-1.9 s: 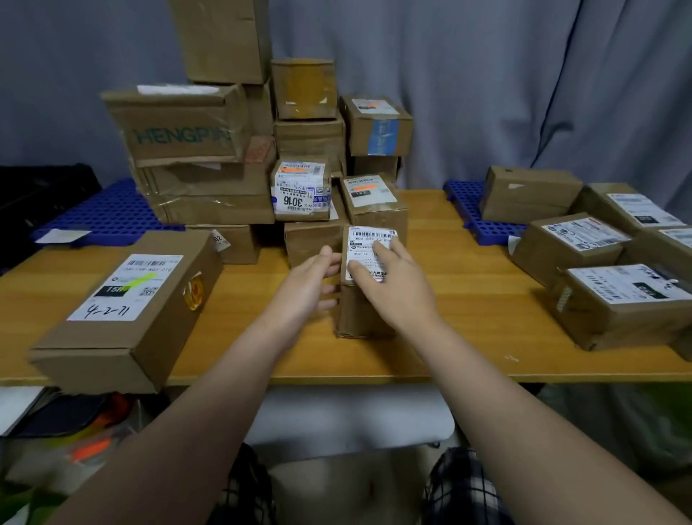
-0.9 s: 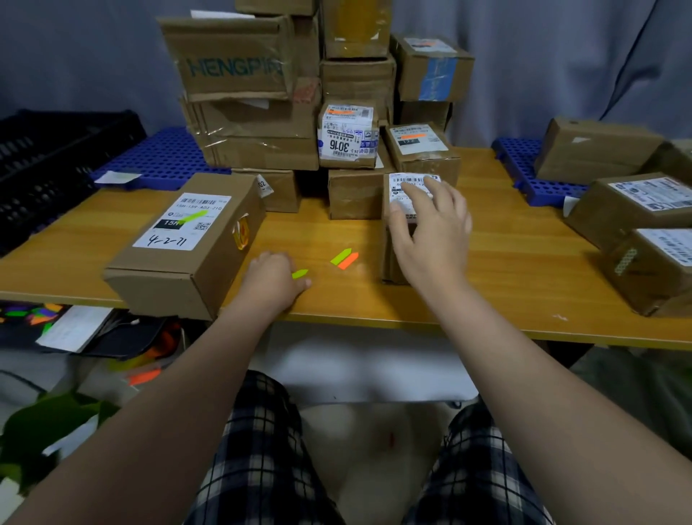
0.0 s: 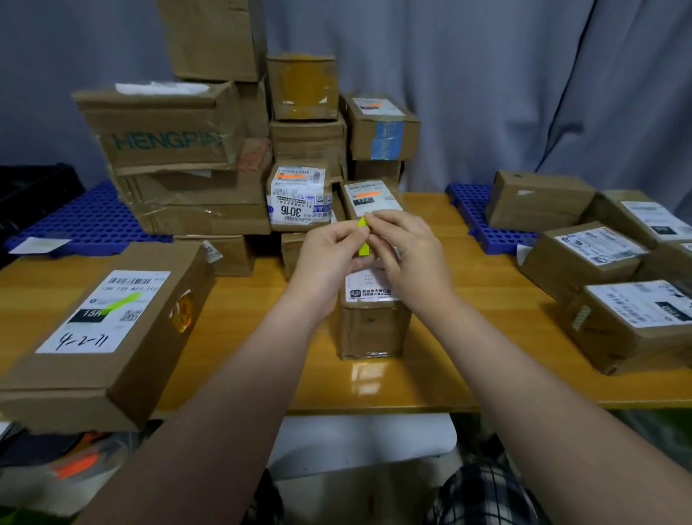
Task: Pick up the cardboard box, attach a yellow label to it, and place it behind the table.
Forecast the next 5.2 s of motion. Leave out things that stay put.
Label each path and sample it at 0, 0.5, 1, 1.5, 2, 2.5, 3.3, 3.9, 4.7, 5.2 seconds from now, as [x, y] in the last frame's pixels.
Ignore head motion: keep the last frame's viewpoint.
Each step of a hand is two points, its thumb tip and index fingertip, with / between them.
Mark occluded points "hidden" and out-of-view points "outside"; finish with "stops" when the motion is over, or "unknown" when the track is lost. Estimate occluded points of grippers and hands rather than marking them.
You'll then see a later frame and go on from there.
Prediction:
small cardboard box with white shipping label: [372, 305] [372, 305] [372, 305] [372, 305] [372, 305] [372, 305] [378, 298] [375, 298] [477, 218] [428, 226]
yellow sticky label pad: [363, 238] [360, 247] [361, 249] [362, 249] [341, 226] [274, 320] [269, 326] stops
yellow arrow label: hidden hidden hidden hidden [363, 238] [372, 242] [377, 268] [367, 275] [471, 194] [419, 202]
left hand: [367, 228]/[385, 229] [355, 236]/[365, 239] [355, 236]/[368, 238] [361, 228]/[367, 235] [332, 216]/[342, 223] [272, 308]/[262, 313] [379, 304]/[357, 260] [378, 306]/[356, 265] [408, 239]/[405, 200] [389, 221]/[385, 205]
right hand: [372, 233]/[367, 215] [364, 243]/[359, 230] [367, 244]/[359, 229] [365, 243]/[367, 240] [382, 232]/[379, 235] [387, 235]/[383, 242] [386, 259]/[383, 273] [377, 256]/[399, 260] [474, 213]/[507, 209] [432, 206]/[443, 204]

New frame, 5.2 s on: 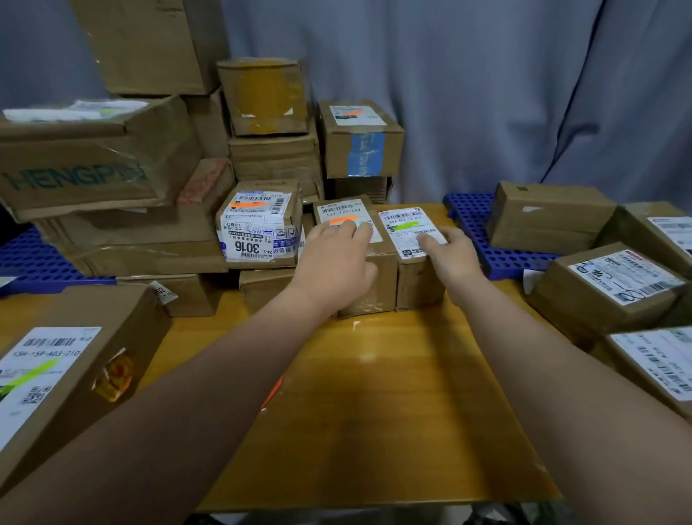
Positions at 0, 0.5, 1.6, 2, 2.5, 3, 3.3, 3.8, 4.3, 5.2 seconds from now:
small printed cardboard box with 150 label: [654, 373] [654, 373] [525, 364] [388, 333] [355, 350] [343, 373] [327, 401] outside stops
yellow sticky label pad: [225, 385] [225, 385] [225, 385] [225, 385] [225, 385] [232, 375] [236, 370] [283, 343] [300, 339] [303, 341]
left hand: [367, 255]/[363, 235] [395, 258]/[373, 233] [520, 409]/[472, 292] [338, 351]/[338, 279] [311, 343]/[310, 316] [255, 358]/[259, 346] [243, 377]/[218, 362] [301, 355]/[304, 346] [282, 319]/[324, 318] [303, 314]/[317, 314]
right hand: [420, 232]/[435, 226] [446, 242]/[470, 223] [600, 322]/[596, 312] [418, 328]/[412, 315] [364, 388]/[379, 338] [374, 344]/[374, 342] [363, 348]/[386, 323] [308, 340]/[307, 315] [304, 330]/[312, 298] [304, 332]/[313, 327]

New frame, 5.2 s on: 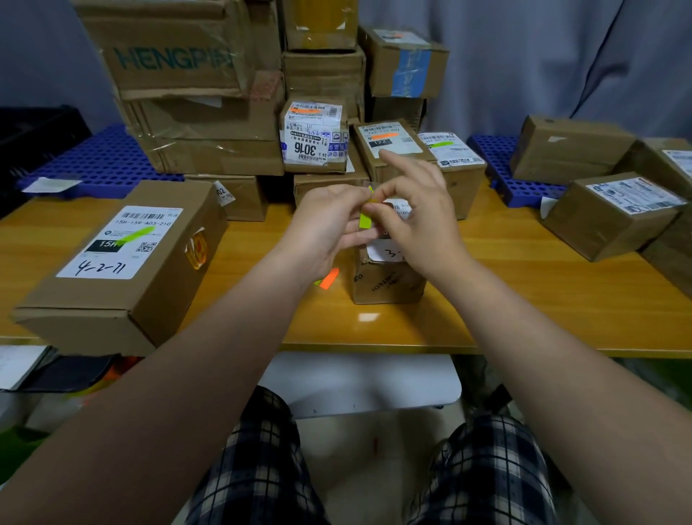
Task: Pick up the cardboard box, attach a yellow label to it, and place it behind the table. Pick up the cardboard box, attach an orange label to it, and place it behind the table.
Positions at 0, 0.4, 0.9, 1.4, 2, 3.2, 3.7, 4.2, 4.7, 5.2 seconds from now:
small printed cardboard box with 150 label: [387, 258] [387, 258] [387, 258] [414, 245] [408, 245] [399, 191] [391, 119] [397, 117] [380, 123] [380, 123]
cardboard box with red-logo handwritten label: [614, 215] [614, 215] [614, 215] [614, 215] [614, 215] [614, 215] [614, 215] [614, 215] [614, 215] [633, 211]
yellow sticky label pad: [365, 213] [318, 213] [300, 246] [284, 273] stops
yellow arrow label: hidden [362, 204] [410, 198] [404, 213] [405, 219] [388, 161] [391, 96] [390, 91] stops
left hand: [367, 191]/[376, 194] [315, 195]/[320, 201] [350, 217]/[335, 218] [397, 256]/[367, 206] [395, 259]/[399, 215] [408, 194]/[375, 153] [392, 121]/[374, 92] [420, 118]/[404, 79] [577, 206]/[557, 155] [642, 226]/[602, 182]
right hand: [367, 205]/[373, 204] [368, 197]/[371, 201] [423, 191]/[417, 202] [418, 203]/[411, 216] [403, 213]/[426, 216] [415, 165]/[425, 137] [405, 89]/[410, 78] [432, 92]/[442, 76] [633, 166]/[625, 158] [663, 232]/[656, 227]

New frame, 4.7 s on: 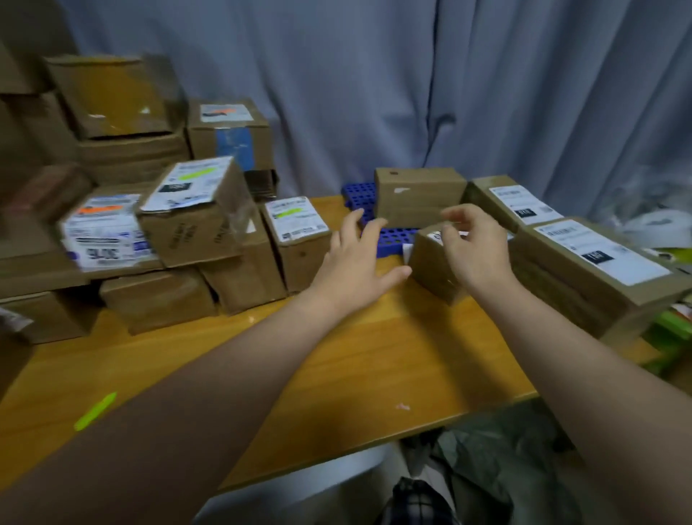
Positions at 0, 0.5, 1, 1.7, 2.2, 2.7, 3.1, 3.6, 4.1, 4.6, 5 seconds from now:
cardboard box with red-logo handwritten label: [441, 260] [469, 253] [391, 248] [243, 301] [217, 389] [218, 386] [219, 388] [161, 438] stops
yellow and orange sticky label pad: [152, 403] [152, 403] [152, 403] [152, 403] [152, 403] [157, 401] [158, 407] [128, 322] [150, 325] [142, 333] [147, 328]
left hand: [408, 267]/[383, 217] [476, 269]/[439, 228] [397, 318]/[342, 259] [148, 340]/[163, 320] [107, 411]/[87, 398] [171, 406]/[142, 388] [157, 429]/[134, 401] [158, 343]/[153, 320] [155, 312]/[168, 309] [139, 314]/[162, 308] [136, 308]/[157, 306]
right hand: [446, 221]/[440, 212] [493, 272]/[487, 267] [393, 254]/[437, 244] [264, 299]/[311, 263] [242, 346]/[245, 355] [237, 342]/[260, 317] [238, 343]/[265, 310] [149, 316]/[142, 277] [169, 310]/[166, 288] [148, 326]/[152, 300] [156, 318]/[158, 298]

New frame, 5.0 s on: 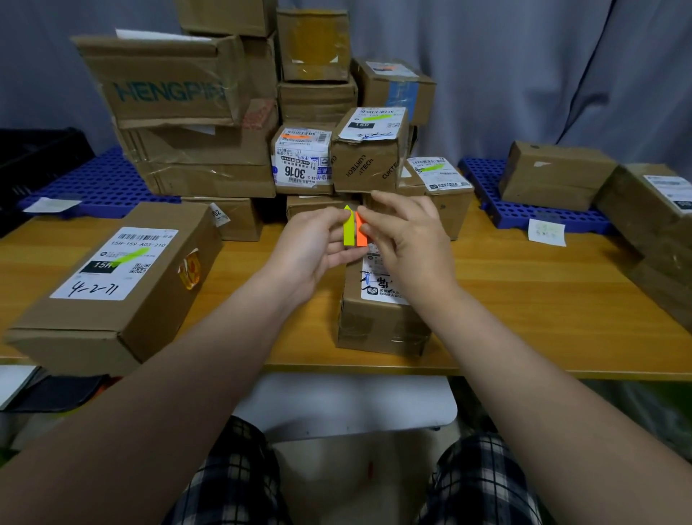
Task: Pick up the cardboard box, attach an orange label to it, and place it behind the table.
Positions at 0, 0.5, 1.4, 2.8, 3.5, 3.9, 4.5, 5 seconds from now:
cardboard box with red-logo handwritten label: [384, 300] [384, 300] [384, 300] [393, 282] [393, 276] [485, 199] [454, 150] [458, 151]
yellow and orange sticky label pad: [355, 227] [358, 222] [311, 216] hidden hidden hidden [316, 305] [316, 305]
orange arrow label: hidden hidden [353, 216] [386, 257] [387, 256] [478, 181] [444, 123] [452, 122]
left hand: [347, 211]/[359, 214] [353, 204]/[364, 207] [314, 206]/[319, 210] [380, 266]/[351, 223] [375, 273]/[350, 231] [429, 199]/[413, 174] [395, 143]/[385, 119] [427, 133]/[414, 106]
right hand: [366, 220]/[358, 208] [369, 220]/[366, 212] [352, 215]/[355, 217] [389, 250]/[393, 254] [413, 257]/[445, 238] [482, 235]/[521, 206] [483, 118]/[489, 134] [510, 117]/[519, 130]

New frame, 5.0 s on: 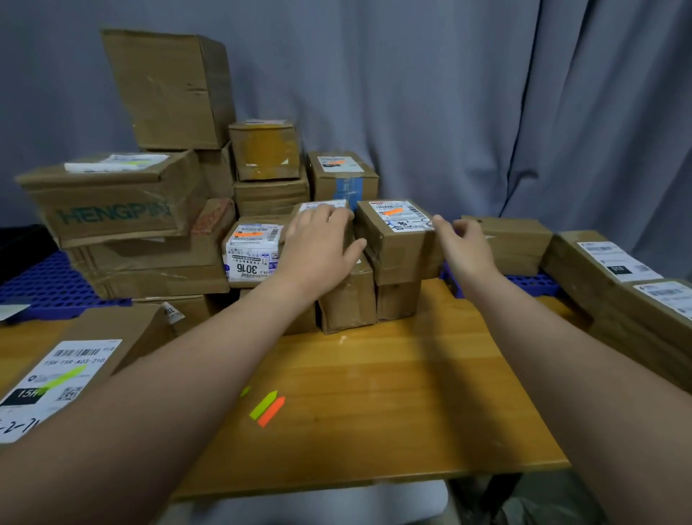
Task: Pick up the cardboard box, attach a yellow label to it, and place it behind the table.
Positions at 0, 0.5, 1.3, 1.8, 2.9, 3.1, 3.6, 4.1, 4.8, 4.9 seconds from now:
larger cardboard box with 150 label: [649, 330] [649, 330] [590, 327] [469, 324] [357, 367] [356, 368] [332, 374] [328, 384] stops
yellow sticky label pad: [244, 392] [244, 392] [244, 392] [244, 392] hidden hidden [236, 394] [286, 297] [298, 315] [297, 312]
left hand: [364, 233]/[351, 208] [533, 298]/[526, 272] [574, 331]/[550, 302] [491, 329]/[457, 266] [278, 396]/[253, 386] [273, 388]/[251, 376] [239, 395]/[222, 385] [287, 292]/[296, 290] [292, 307]/[300, 304] [290, 307]/[297, 304]
right hand: [440, 211]/[453, 217] [596, 293]/[600, 293] [629, 347]/[684, 305] [538, 333]/[590, 268] [372, 323]/[372, 304] [373, 322]/[369, 308] [350, 323]/[342, 315] [293, 292]/[292, 274] [299, 305]/[297, 296] [298, 305]/[298, 297]

